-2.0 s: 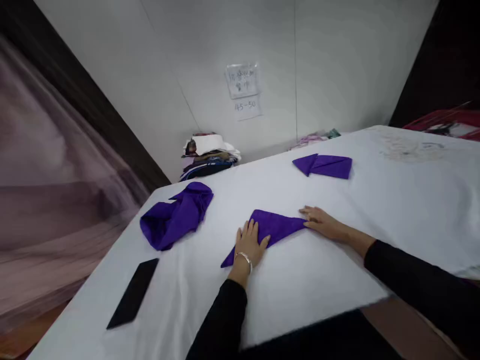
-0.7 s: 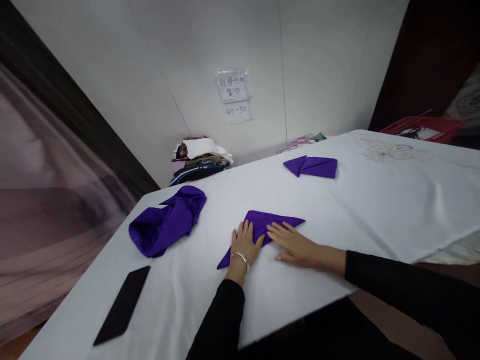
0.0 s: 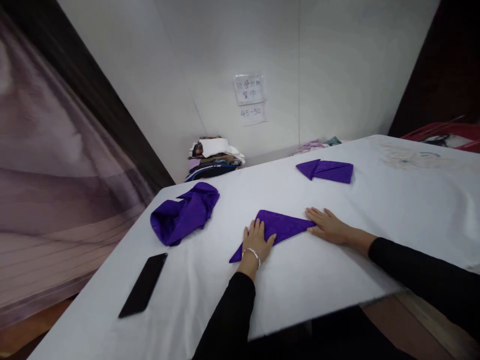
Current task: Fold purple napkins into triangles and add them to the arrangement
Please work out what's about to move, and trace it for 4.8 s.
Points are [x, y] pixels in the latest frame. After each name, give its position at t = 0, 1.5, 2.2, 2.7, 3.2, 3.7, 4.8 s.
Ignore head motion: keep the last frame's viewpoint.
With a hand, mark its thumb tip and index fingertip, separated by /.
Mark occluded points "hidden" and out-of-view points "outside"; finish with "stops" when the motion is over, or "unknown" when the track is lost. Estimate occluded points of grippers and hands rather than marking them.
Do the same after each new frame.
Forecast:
purple napkin folded into a triangle: [275, 227] [275, 227] [275, 227] [275, 227] [269, 233] [278, 241] [288, 240]
left hand: [274, 234]/[263, 222] [257, 241]/[252, 231] [271, 232]/[262, 221] [273, 233]/[262, 222] [251, 241]/[246, 228] [274, 257]/[258, 246] [270, 240]/[270, 230]

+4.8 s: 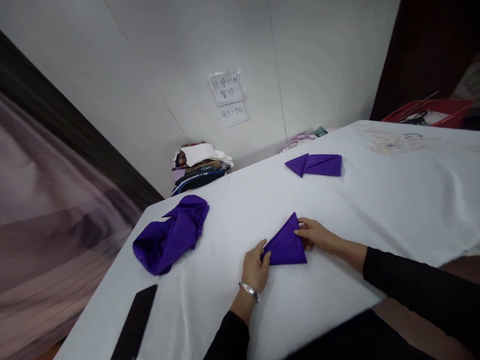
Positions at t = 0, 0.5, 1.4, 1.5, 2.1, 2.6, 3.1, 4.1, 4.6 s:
left hand: [267, 253]/[266, 240] [264, 248]/[261, 238] [260, 249]/[258, 240] [260, 249]/[258, 241] [259, 251]/[259, 242] [258, 252]/[258, 245] [312, 256]/[296, 231] [300, 265]/[283, 239] [254, 273]/[252, 260]
right hand: [293, 233]/[290, 227] [294, 223]/[290, 212] [295, 221]/[290, 214] [295, 221]/[290, 214] [294, 222]/[290, 217] [294, 220]/[291, 219] [295, 221]/[293, 219] [279, 229]/[276, 217] [280, 229]/[276, 218]

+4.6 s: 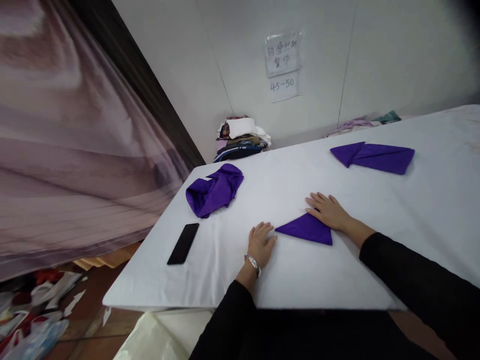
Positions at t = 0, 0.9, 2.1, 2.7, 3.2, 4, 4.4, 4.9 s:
left hand: [273, 238]/[274, 228] [268, 231]/[276, 230] [312, 229]/[301, 211] [311, 228]/[302, 211] [305, 236]/[294, 217] [320, 226]/[307, 208] [311, 235]/[298, 216] [310, 236]/[298, 216]
right hand: [307, 210]/[305, 200] [305, 207]/[304, 196] [313, 197]/[312, 189] [299, 210]/[297, 199] [306, 197]/[305, 189] [306, 198]/[305, 189] [310, 193]/[311, 185] [297, 207]/[297, 196]

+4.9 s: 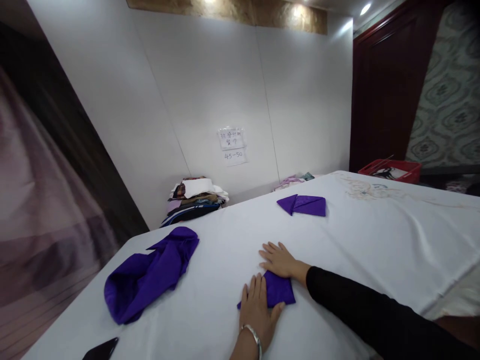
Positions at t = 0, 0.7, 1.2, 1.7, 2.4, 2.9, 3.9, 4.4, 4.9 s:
left hand: [279, 302]/[264, 278] [261, 315]/[246, 295] [283, 291]/[269, 271] [259, 326]/[246, 299] [282, 287]/[268, 268] [281, 286]/[268, 268] [253, 325]/[241, 300] [284, 291]/[269, 270] [276, 309]/[259, 284]
right hand: [261, 267]/[259, 254] [265, 256]/[264, 244] unknown

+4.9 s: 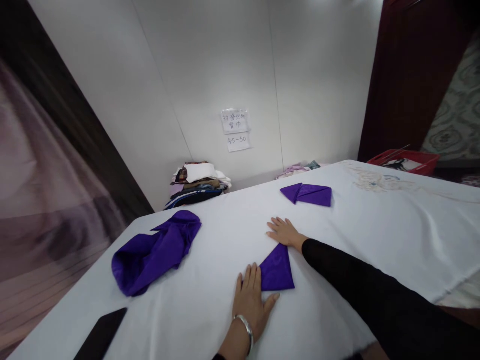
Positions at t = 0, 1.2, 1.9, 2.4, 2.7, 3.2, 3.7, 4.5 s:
purple napkin folded into a triangle: [275, 273] [275, 273] [277, 270] [269, 273] [275, 275] [271, 273] [274, 269] [262, 249]
left hand: [275, 292]/[259, 268] [252, 320]/[238, 293] [262, 274]/[264, 268] [256, 285]/[257, 277] [275, 294]/[271, 279] [260, 264]/[259, 251] [254, 254]/[253, 247] [251, 252]/[253, 245]
right hand: [268, 233]/[268, 223] [270, 238]/[269, 228] [272, 230]/[271, 225] [289, 276]/[283, 256] [283, 264]/[276, 248] [270, 307]/[259, 275] [277, 330]/[261, 293] [270, 264]/[263, 249]

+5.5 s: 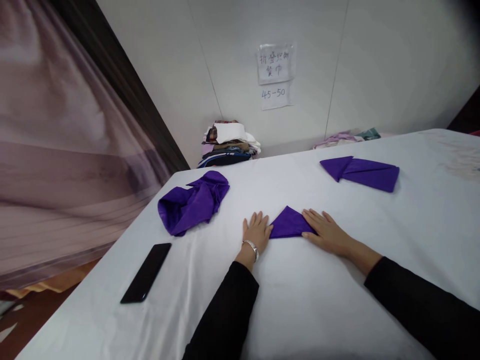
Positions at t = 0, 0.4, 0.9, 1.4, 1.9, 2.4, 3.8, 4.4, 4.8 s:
left hand: [271, 225]/[269, 217] [270, 226]/[272, 227] [267, 227]/[270, 227] [268, 228]/[270, 228] [303, 234]/[289, 213] [304, 237]/[285, 218] [293, 241]/[278, 221] unknown
right hand: [303, 234]/[300, 213] [309, 225]/[306, 221] [307, 219]/[306, 219] [273, 228]/[274, 210] [279, 231]/[272, 214] [297, 228]/[295, 211] [291, 229]/[293, 208] [283, 231]/[282, 212] [302, 234]/[298, 213]

